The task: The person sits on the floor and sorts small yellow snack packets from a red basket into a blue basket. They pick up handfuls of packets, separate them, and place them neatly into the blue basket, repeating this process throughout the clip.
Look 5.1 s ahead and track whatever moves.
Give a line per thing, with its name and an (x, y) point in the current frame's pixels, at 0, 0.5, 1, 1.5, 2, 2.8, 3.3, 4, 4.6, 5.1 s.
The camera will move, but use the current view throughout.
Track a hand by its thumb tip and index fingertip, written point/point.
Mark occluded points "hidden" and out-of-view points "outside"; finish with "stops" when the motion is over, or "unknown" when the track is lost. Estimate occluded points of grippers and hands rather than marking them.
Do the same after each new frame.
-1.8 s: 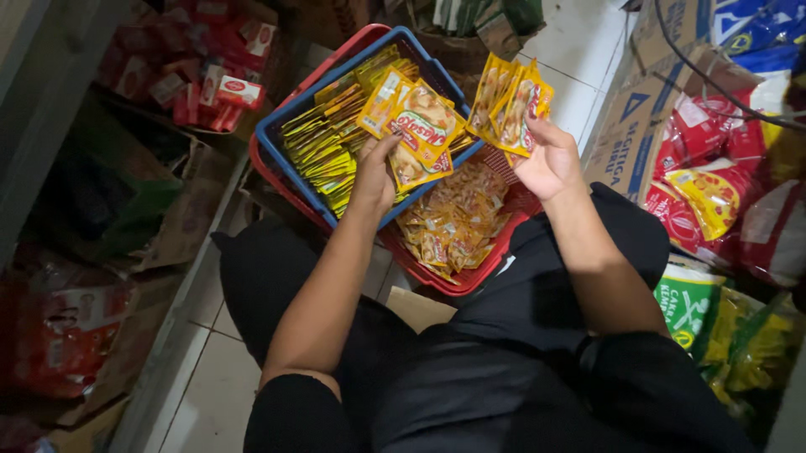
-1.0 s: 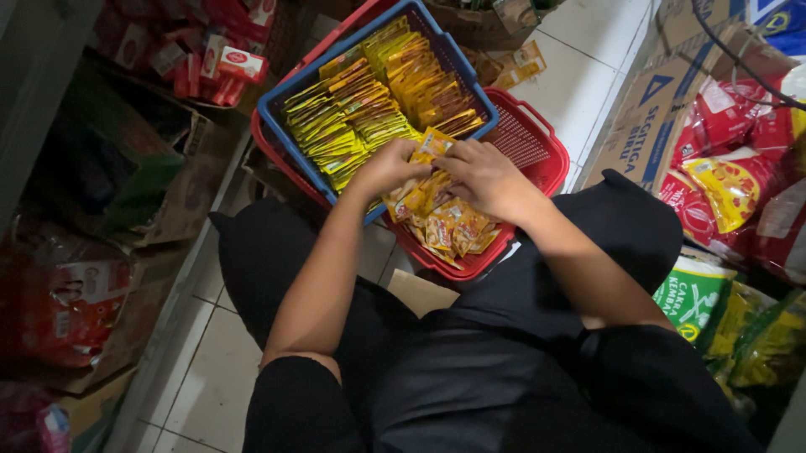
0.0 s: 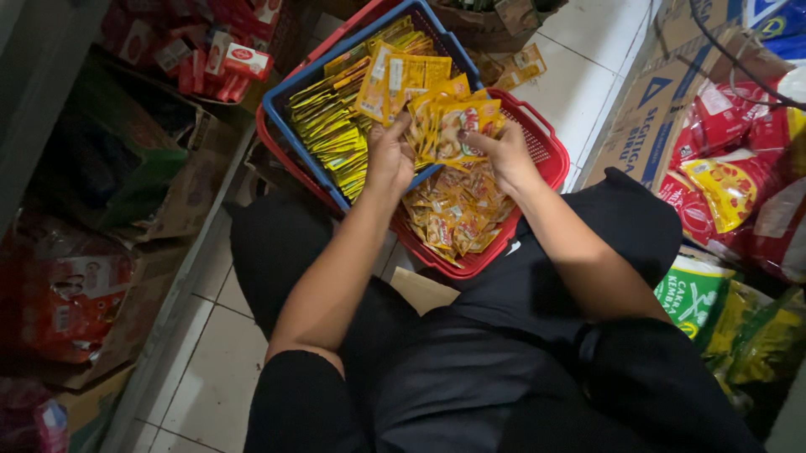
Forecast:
stack of orange-yellow packets: (456, 126) (481, 122) (458, 148) (427, 124) (447, 123) (459, 120) (450, 131) (461, 141) (454, 152) (459, 158)
left hand: (406, 115)/(401, 95) (408, 97)/(416, 90) (411, 113)/(413, 100) (389, 106)/(404, 102) (393, 107)/(400, 102) (419, 116)/(424, 104) (439, 128)/(443, 120) (442, 133)/(473, 130) (430, 130)/(462, 126) (439, 136)/(467, 137)
right hand: (463, 137)/(461, 120) (491, 135)/(485, 106) (462, 161)/(454, 129) (460, 177)/(445, 149) (464, 148)/(467, 114) (471, 135)/(471, 104) (459, 135)/(464, 103) (449, 203)/(511, 84) (431, 198)/(492, 97) (439, 210)/(480, 102)

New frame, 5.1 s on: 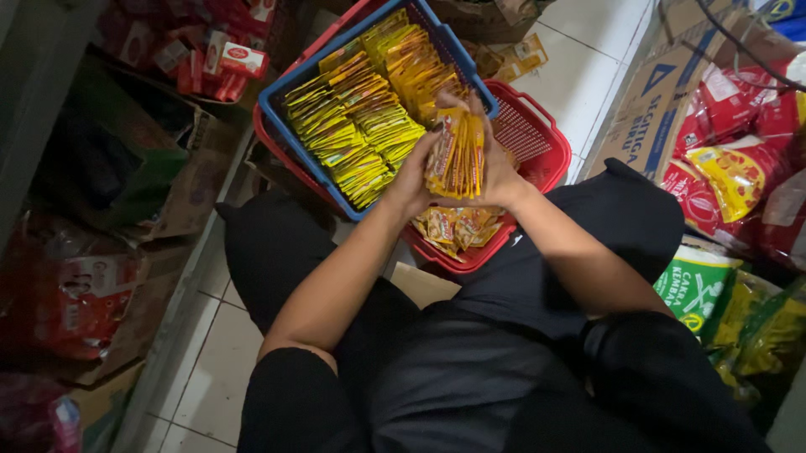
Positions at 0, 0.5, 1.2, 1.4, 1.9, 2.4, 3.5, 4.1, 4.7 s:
stack of orange-yellow packets: (456, 155) (438, 139) (438, 149) (437, 150) (436, 153) (436, 157) (476, 108) (537, 82) (525, 86)
left hand: (436, 133)/(464, 134) (422, 116)/(426, 114) (430, 135)/(418, 128) (429, 137)/(417, 121) (429, 140)/(410, 125) (431, 144)/(402, 119) (409, 127)/(406, 119) (372, 98)/(346, 61) (384, 111)/(351, 59)
right hand: (436, 207)/(475, 98) (468, 204)/(468, 83) (441, 161)/(449, 121) (442, 158)/(438, 137) (436, 160)/(431, 138) (435, 163)/(427, 145) (477, 116)/(474, 93) (534, 91)/(535, 61) (521, 94)/(520, 61)

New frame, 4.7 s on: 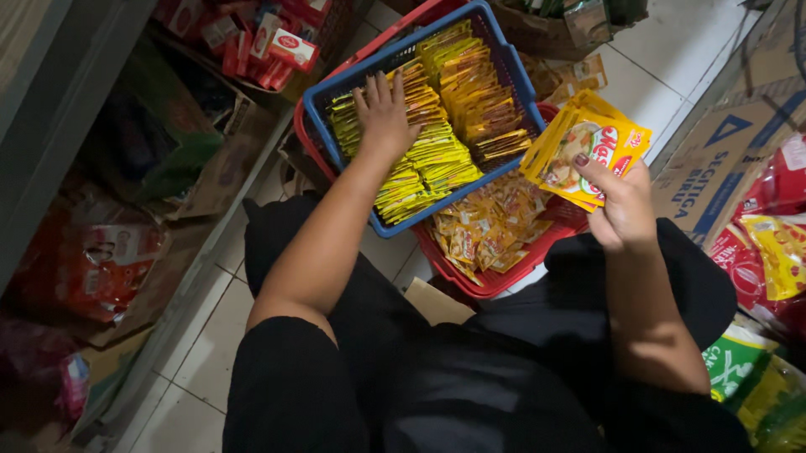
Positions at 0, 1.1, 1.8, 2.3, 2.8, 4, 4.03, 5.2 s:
stack of orange-yellow packets: (584, 151) (595, 137) (608, 132) (596, 146) (524, 149) (499, 145) (498, 144) (508, 140)
left hand: (420, 128)/(395, 70) (408, 121)/(387, 68) (437, 124)/(433, 88) (488, 171)/(499, 152) (477, 167)/(497, 144) (471, 174)/(483, 140) (471, 173)/(484, 139) (435, 133)/(421, 83)
right hand: (579, 160)/(583, 121) (590, 142)/(601, 111) (599, 139)/(611, 108) (580, 151)/(601, 121) (545, 159)/(532, 138) (499, 167)/(497, 117) (499, 165)/(498, 116) (486, 67)/(481, 32)

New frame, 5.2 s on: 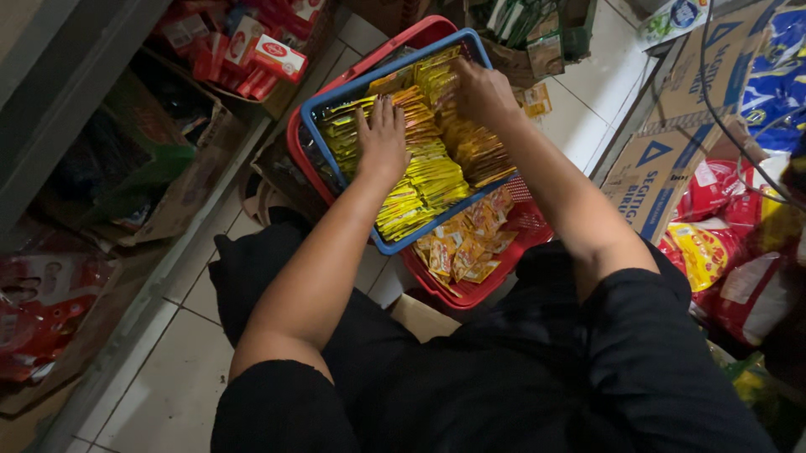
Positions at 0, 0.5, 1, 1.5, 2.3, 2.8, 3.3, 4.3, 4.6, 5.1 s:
bunch of bright yellow packets: (437, 76) (433, 86) (436, 94) (434, 92) (440, 94) (368, 133) (367, 150) (370, 163) stops
left hand: (408, 155)/(397, 106) (406, 151)/(402, 105) (420, 167)/(421, 119) (422, 163)/(425, 121) (464, 173)/(453, 130) (475, 175)/(459, 138) (474, 175)/(460, 145) (470, 168)/(458, 117) (470, 171)/(462, 117) (468, 177)/(463, 126)
right hand: (457, 96)/(454, 64) (448, 108)/(440, 50) (450, 108)/(439, 49) (445, 106)/(442, 65) (448, 110)/(442, 75) (397, 146)/(393, 108) (400, 166)/(392, 121) (463, 98)/(457, 81) (462, 109)/(449, 88) (408, 128)/(385, 75)

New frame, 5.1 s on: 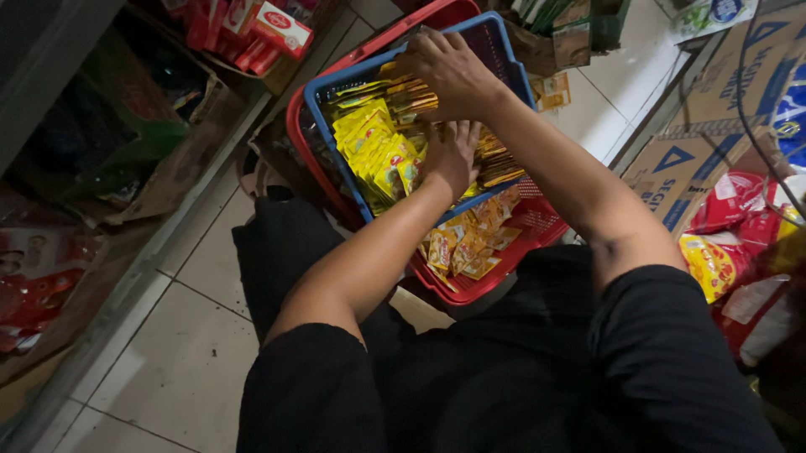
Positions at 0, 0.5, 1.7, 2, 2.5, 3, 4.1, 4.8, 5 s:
bunch of orange packets: (409, 96) (410, 95) (457, 88) (455, 87) (480, 93) stops
thin stack of orange packets: hidden hidden (410, 114) (410, 114) (408, 109) (420, 103) (462, 34) (457, 75) (456, 79)
left hand: (476, 171)/(476, 117) (475, 171)/(475, 120) (474, 173)/(475, 117) (475, 173)/(475, 126) (477, 172)/(476, 123) (469, 183)/(471, 132) (467, 185)/(470, 135) (467, 186)/(463, 139) (466, 184)/(461, 137)
right hand: (419, 115)/(399, 57) (423, 117)/(404, 63) (470, 102)/(459, 71) (471, 108)/(462, 68) (424, 135)/(410, 99) (428, 104)/(414, 91) (471, 47)/(464, 47) (474, 88)/(461, 52) (455, 85)/(456, 50)

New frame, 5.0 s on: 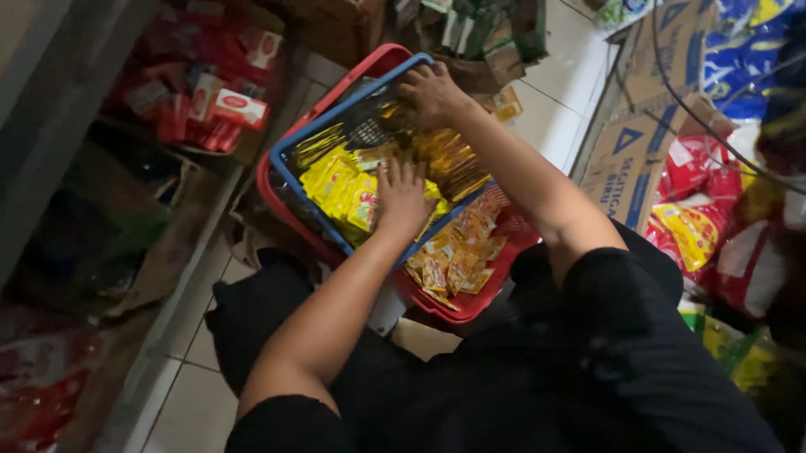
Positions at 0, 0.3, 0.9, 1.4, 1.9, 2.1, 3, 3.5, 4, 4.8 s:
single orange packet: (501, 104) (501, 104) (501, 104) (499, 120) (407, 95) (402, 97) (408, 104) (415, 82) hidden hidden
single orange packet: (374, 157) (374, 157) (374, 157) (374, 157) (374, 157) (374, 157) (374, 157) (389, 149) (396, 92) (411, 87)
left hand: (435, 200)/(420, 160) (432, 201)/(420, 161) (429, 195)/(413, 152) (402, 171)/(374, 131) (374, 184)/(346, 140) (374, 189)/(348, 139) (375, 184)/(343, 138) (374, 183)/(342, 138) (372, 182)/(340, 137) (369, 185)/(335, 143)
right hand: (405, 116)/(398, 87) (413, 104)/(398, 94) (417, 115)/(418, 79) (505, 144)/(495, 119) (407, 89)/(403, 80) (410, 89)/(407, 82) (401, 105)/(397, 97) (389, 164)/(377, 154) (414, 75)/(401, 72) (439, 104)/(431, 68)

